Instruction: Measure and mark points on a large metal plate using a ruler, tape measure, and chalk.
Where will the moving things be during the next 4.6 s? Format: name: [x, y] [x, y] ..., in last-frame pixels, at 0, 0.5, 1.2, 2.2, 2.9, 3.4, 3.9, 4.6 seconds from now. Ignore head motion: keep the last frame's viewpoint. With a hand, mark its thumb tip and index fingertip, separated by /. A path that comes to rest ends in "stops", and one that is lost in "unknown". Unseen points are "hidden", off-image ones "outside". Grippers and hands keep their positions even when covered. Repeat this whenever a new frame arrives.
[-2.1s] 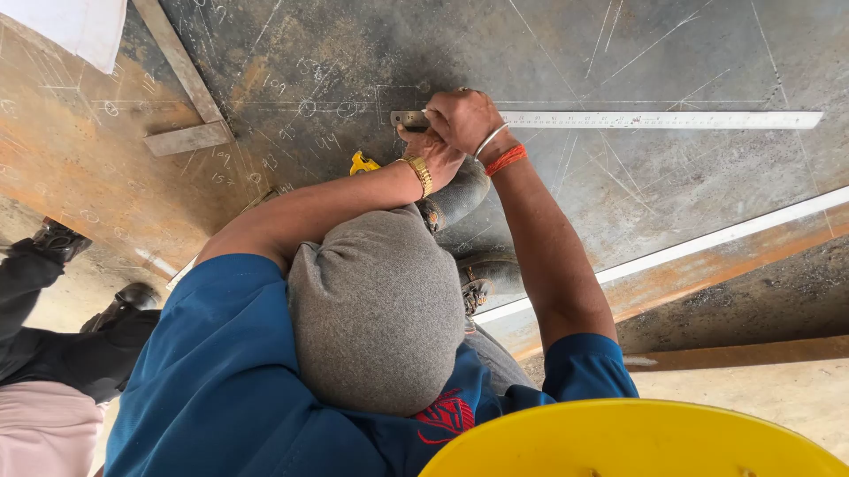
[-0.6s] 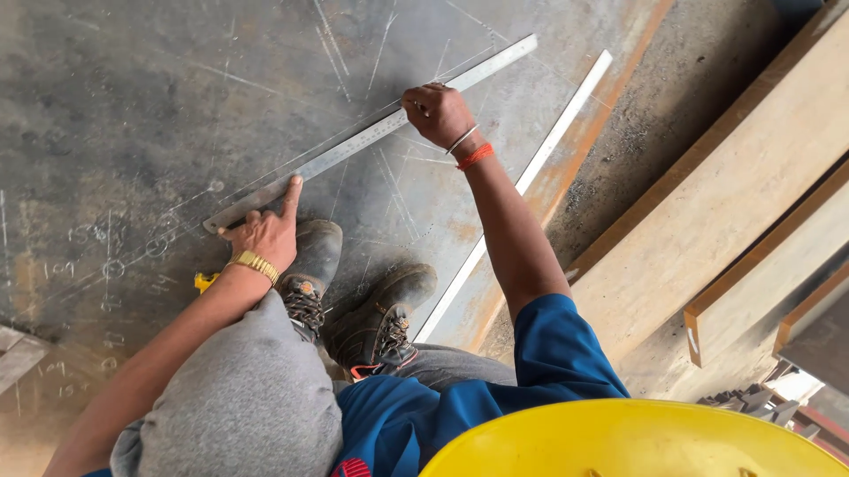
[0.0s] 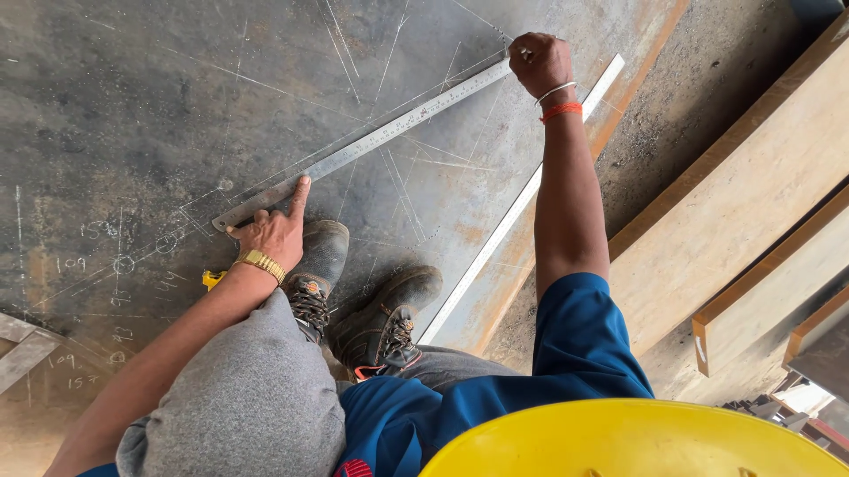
steel ruler with hanging hole: [377, 136] [387, 128] [391, 132] [388, 133] [354, 149] [333, 62] [345, 86] [341, 77]
yellow tape measure: [212, 278] [212, 278] [232, 284] [241, 247] hidden hidden hidden hidden
white chalk stick: [523, 53] [425, 95] hidden hidden hidden hidden hidden hidden
left hand: [292, 231]/[303, 177] [274, 232]/[275, 193] [236, 304]/[240, 269] [254, 238]/[257, 234] [295, 200]/[303, 199] [327, 139]/[349, 103] stops
right hand: [515, 50]/[510, 50] [429, 111]/[417, 97] [425, 119]/[430, 108] [431, 118]/[426, 113] [417, 160]/[419, 159] [376, 166]/[390, 148] [393, 212]/[404, 197] [396, 210]/[403, 197]

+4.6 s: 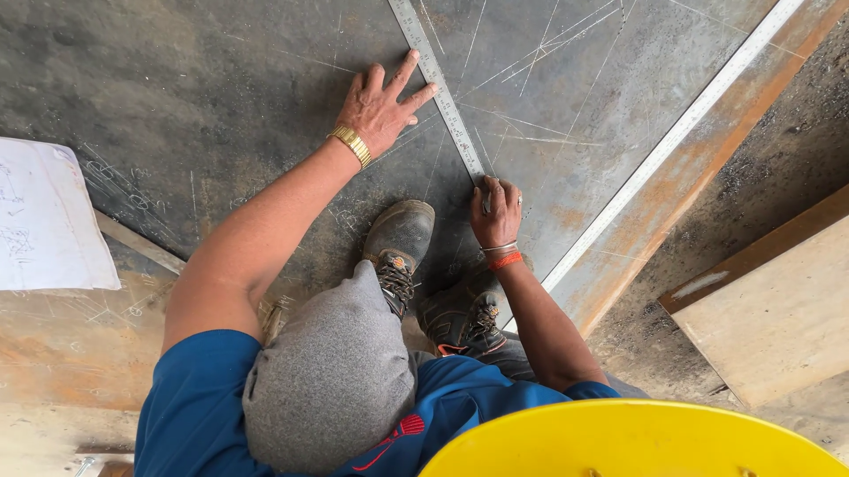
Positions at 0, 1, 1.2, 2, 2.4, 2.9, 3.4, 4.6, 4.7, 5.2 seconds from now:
steel ruler with hanging hole: [426, 56] [426, 60] [426, 60] [431, 69] [433, 72] [430, 62] [431, 44] [661, 136] stops
yellow tape measure: hidden hidden hidden hidden hidden hidden [381, 192] [412, 220] [403, 221] [305, 206]
left hand: [410, 118]/[434, 88] [405, 115]/[438, 99] [403, 113]/[439, 97] [399, 110]/[436, 99] [396, 109]/[438, 96] [401, 108]/[439, 95] [375, 159]/[396, 150] [407, 222]/[403, 206] [405, 223]/[395, 205] [323, 206]/[314, 206]
right hand: [479, 191]/[487, 177] [479, 189]/[487, 176] [490, 180]/[490, 166] [447, 85]/[445, 71] [452, 98]/[450, 89] [471, 165]/[476, 153] [471, 162]/[477, 155] [436, 200]/[426, 192] [413, 209]/[409, 204] [493, 97]/[501, 91]

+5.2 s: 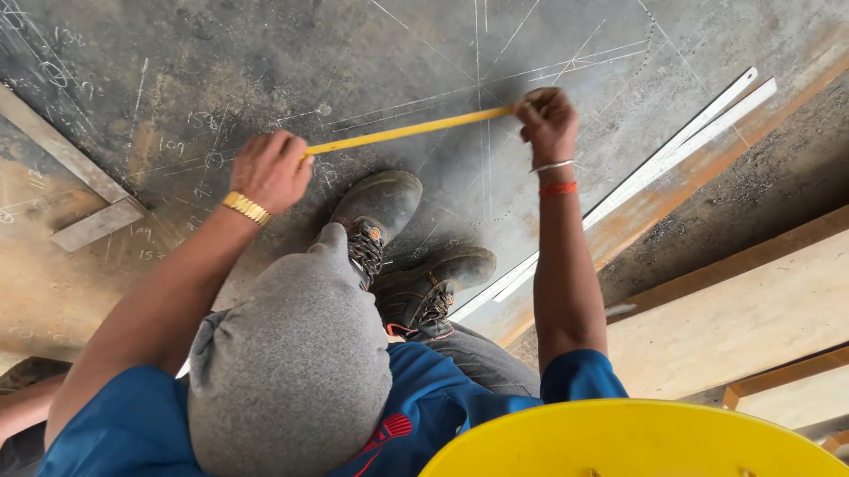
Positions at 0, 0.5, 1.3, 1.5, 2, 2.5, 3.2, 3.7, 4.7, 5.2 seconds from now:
white chalk stick: hidden hidden hidden hidden [556, 80] [559, 80] [411, 110] [397, 115] [394, 118] [407, 115]
left hand: [308, 158]/[298, 156] [304, 148]/[301, 139] [305, 150]/[304, 140] [304, 150]/[305, 140] [305, 153]/[304, 144] [309, 156]/[306, 149] stops
right hand: [518, 101]/[527, 99] [539, 70]/[546, 68] [534, 71]/[542, 71] [530, 72]/[540, 70] [531, 71]/[538, 68] [539, 76]/[558, 72] [404, 109]/[398, 107] [398, 106]/[391, 109] stops

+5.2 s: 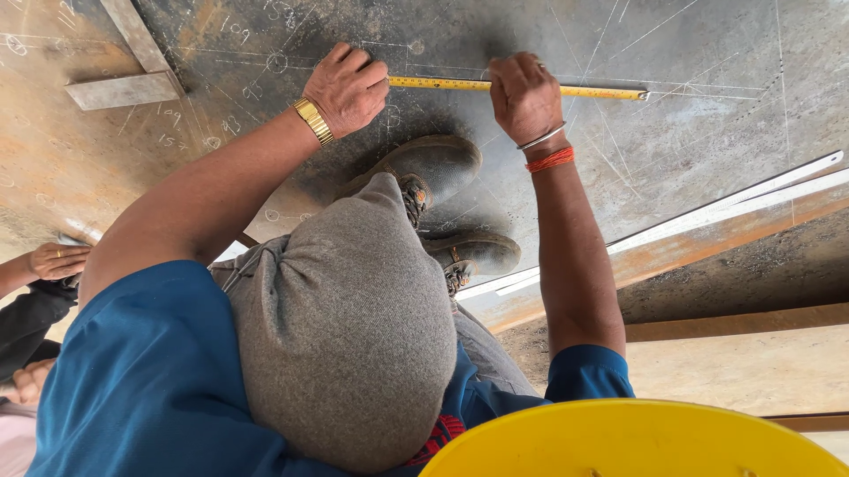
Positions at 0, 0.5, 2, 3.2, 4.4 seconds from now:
white chalk stick: [503, 87] [517, 88] [442, 76] hidden hidden
right hand: [494, 74]/[490, 75] [508, 95]/[504, 84] [453, 74]/[444, 69] [423, 103]/[425, 99] [414, 146]/[410, 135]

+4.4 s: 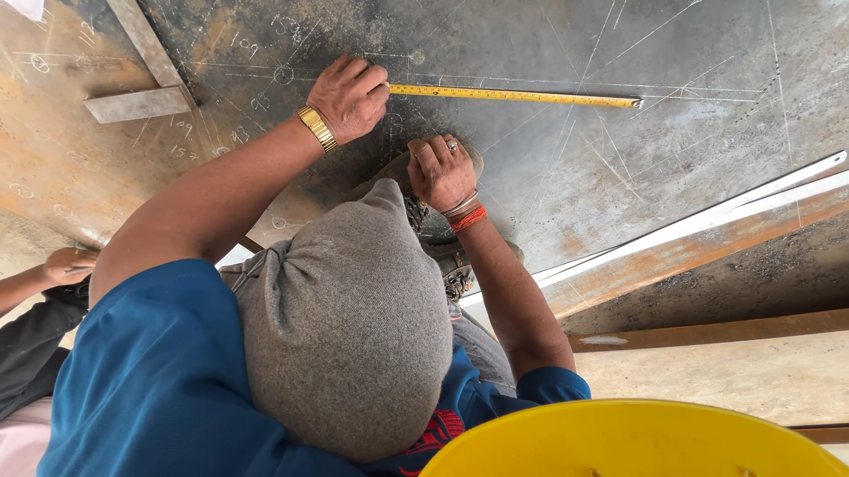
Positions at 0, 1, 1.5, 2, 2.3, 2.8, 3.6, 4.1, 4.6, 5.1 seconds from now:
yellow tape measure: [373, 89] [372, 90] [372, 90] [373, 89] [372, 89] [373, 90] [371, 90] [378, 131] stops
white chalk stick: hidden hidden [411, 134] [442, 90] [438, 87] [448, 64] [458, 85] [465, 99] [462, 99] [472, 102]
left hand: [384, 100]/[379, 92] [384, 101]/[380, 93] [383, 101]/[380, 91] [384, 101]/[380, 93] [384, 103]/[379, 94] [382, 102]/[379, 94] [383, 102]/[379, 93] [386, 145]/[381, 139] stops
right hand: [416, 154]/[412, 144] [410, 148]/[415, 143] [415, 142]/[414, 133] [452, 84]/[448, 78] [447, 82]/[438, 77] [456, 62]/[453, 61] [437, 83]/[435, 77] [463, 100]/[467, 79] [463, 105]/[470, 81] [443, 100]/[453, 107]

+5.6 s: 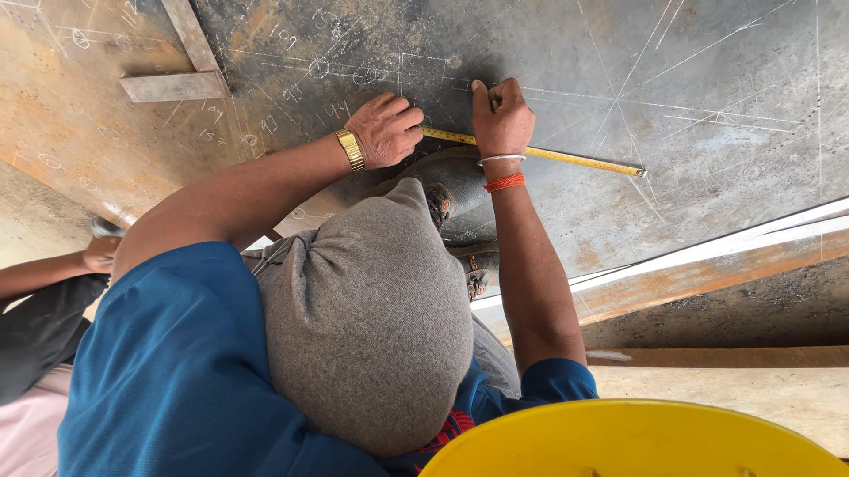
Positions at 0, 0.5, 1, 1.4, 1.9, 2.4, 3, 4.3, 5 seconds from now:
yellow tape measure: [407, 129] [408, 127] [408, 126] [406, 125] [405, 124] [406, 123] [406, 122] [467, 108] [617, 341]
white chalk stick: [516, 113] [526, 117] [482, 109] [475, 88] [460, 94] [468, 86] [518, 92] outside hidden
left hand: [413, 145]/[412, 137] [413, 142]/[412, 136] [413, 143]/[412, 135] [413, 143]/[411, 133] [412, 141]/[411, 132] [412, 140]/[411, 134] [411, 138]/[408, 132] [469, 116]/[465, 117] [596, 356]/[611, 347]
right hand: [476, 81]/[493, 103] [520, 111]/[523, 103] [493, 105]/[503, 112] [477, 93]/[481, 89] [462, 101]/[464, 98] [475, 92]/[477, 90] [517, 99]/[521, 97] outside [644, 475]/[651, 471]

